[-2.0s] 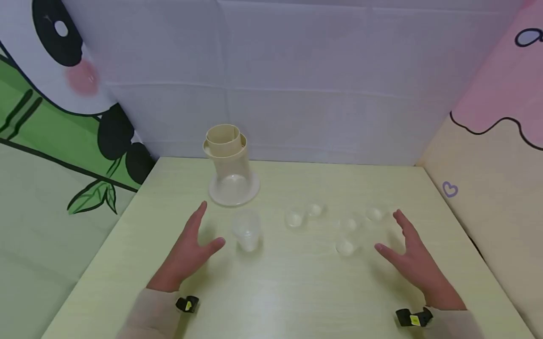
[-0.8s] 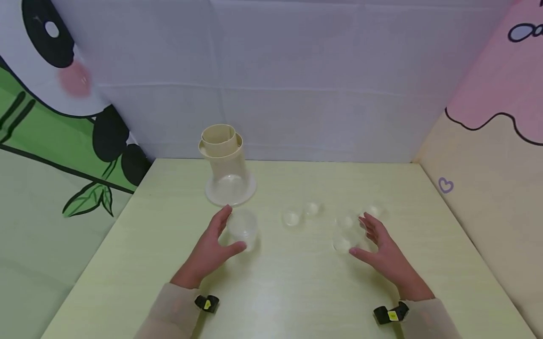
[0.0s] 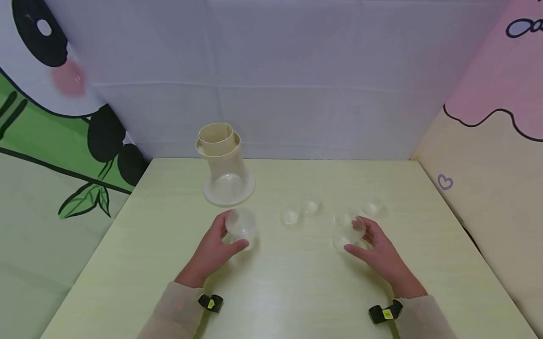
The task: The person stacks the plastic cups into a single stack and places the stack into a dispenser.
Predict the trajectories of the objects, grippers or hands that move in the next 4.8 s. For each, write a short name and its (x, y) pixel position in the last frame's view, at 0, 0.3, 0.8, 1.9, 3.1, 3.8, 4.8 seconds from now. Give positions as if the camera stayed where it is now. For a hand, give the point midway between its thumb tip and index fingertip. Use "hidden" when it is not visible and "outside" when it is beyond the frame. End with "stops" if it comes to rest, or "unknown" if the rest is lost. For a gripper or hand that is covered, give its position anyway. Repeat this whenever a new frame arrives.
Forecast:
clear plastic cup: (346, 234) (347, 233) (345, 232) (332, 215) (266, 191) (253, 189) (245, 199)
right hand: (344, 230) (341, 229) (337, 226) (319, 210) (253, 187) (239, 185) (233, 194)

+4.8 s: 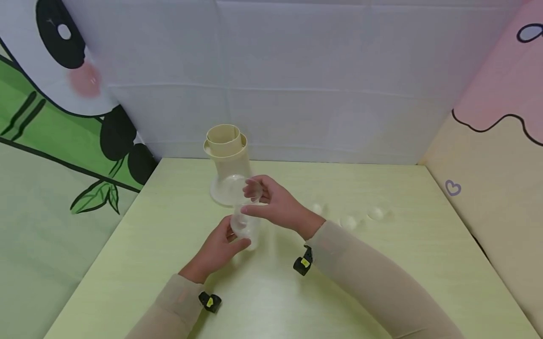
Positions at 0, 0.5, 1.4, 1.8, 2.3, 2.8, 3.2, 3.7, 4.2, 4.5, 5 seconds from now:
clear plastic cup: (249, 200) (249, 203) (247, 219) (247, 224) stops
right hand: (238, 194) (237, 198) (235, 212) (237, 216) (237, 213) (242, 205) (250, 197) (288, 175) (332, 170) (354, 176) (385, 176)

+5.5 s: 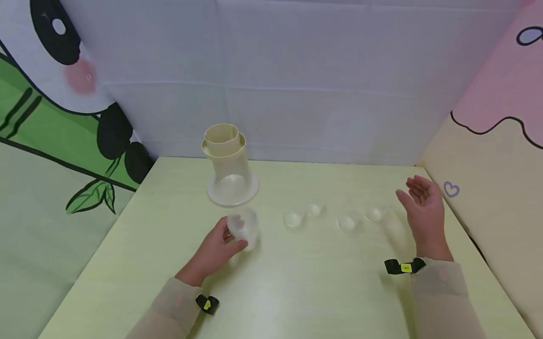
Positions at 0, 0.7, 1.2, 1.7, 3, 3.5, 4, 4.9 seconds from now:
clear plastic cup: (378, 208) (378, 208) (378, 208) (382, 202) (383, 198) (393, 190) (399, 183) (334, 182)
right hand: (397, 183) (386, 193) (380, 192) (376, 193) (377, 190) (385, 183) (385, 176) (319, 178)

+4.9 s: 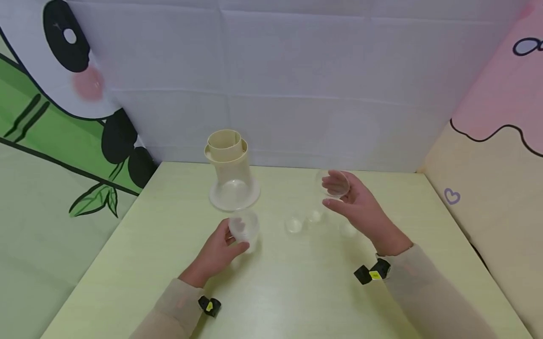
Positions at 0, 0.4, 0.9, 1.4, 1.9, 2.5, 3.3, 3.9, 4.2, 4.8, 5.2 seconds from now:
clear plastic cup: (333, 190) (296, 193) (270, 197) (256, 203) (250, 202) (248, 206) (245, 216) (244, 226) stops
right hand: (319, 186) (284, 191) (257, 195) (243, 201) (238, 197) (236, 201) (236, 210) (235, 217) (235, 219) (237, 218) (241, 214)

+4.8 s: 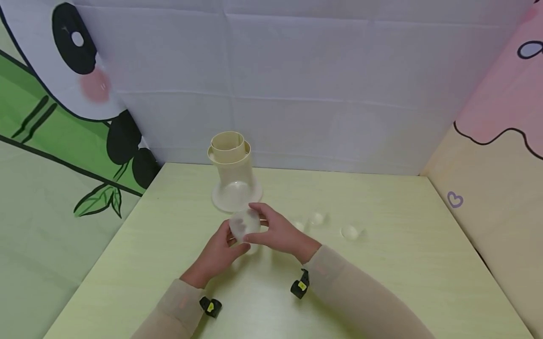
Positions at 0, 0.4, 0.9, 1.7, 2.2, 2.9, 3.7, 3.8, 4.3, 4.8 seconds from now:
right hand: (240, 219) (244, 215) (255, 209) (290, 202) (319, 196) (361, 192) (359, 203) (358, 203) (352, 210) (347, 214)

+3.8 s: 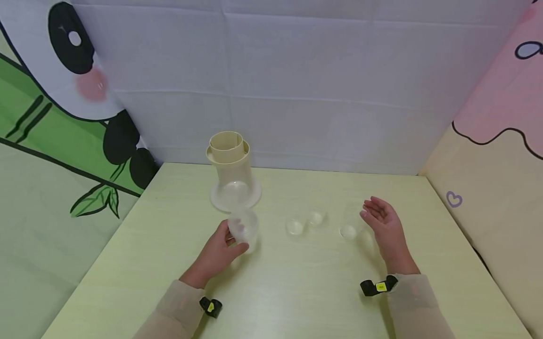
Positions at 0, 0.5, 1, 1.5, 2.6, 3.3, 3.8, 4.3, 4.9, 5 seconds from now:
clear plastic cup: (352, 224) (352, 224) (354, 221) (354, 220) (356, 214) (345, 204) (325, 204) (309, 208) (289, 199) (283, 196)
right hand: (357, 204) (351, 210) (346, 214) (347, 214) (346, 205) (333, 198) (315, 198) (298, 203) (277, 194) (271, 193)

